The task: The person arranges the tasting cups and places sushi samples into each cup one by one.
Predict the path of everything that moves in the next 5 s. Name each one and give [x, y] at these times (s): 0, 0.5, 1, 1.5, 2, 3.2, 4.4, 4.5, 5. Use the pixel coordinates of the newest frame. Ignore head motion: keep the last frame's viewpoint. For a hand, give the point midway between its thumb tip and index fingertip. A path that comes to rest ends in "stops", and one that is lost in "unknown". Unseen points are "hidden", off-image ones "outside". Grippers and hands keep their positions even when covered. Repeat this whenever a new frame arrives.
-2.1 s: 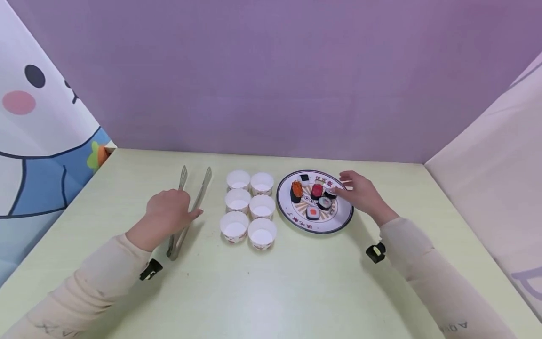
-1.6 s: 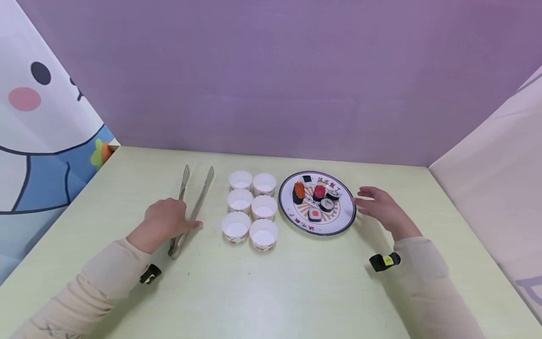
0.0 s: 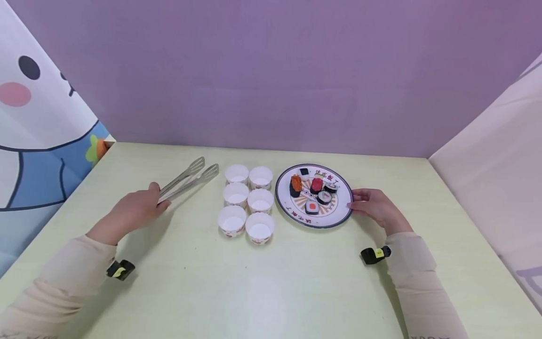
metal tongs: [174, 189] [180, 180] [214, 180] [241, 192] [265, 201] [276, 210] [269, 204] [268, 202] [262, 195]
square sushi roll with orange center: [312, 208] [312, 208] [312, 208] [312, 208] [312, 208] [311, 207] [306, 199] [305, 197] [300, 190]
left hand: [160, 202] [167, 191] [198, 193] [227, 203] [247, 213] [262, 218] [253, 212] [252, 211] [244, 205]

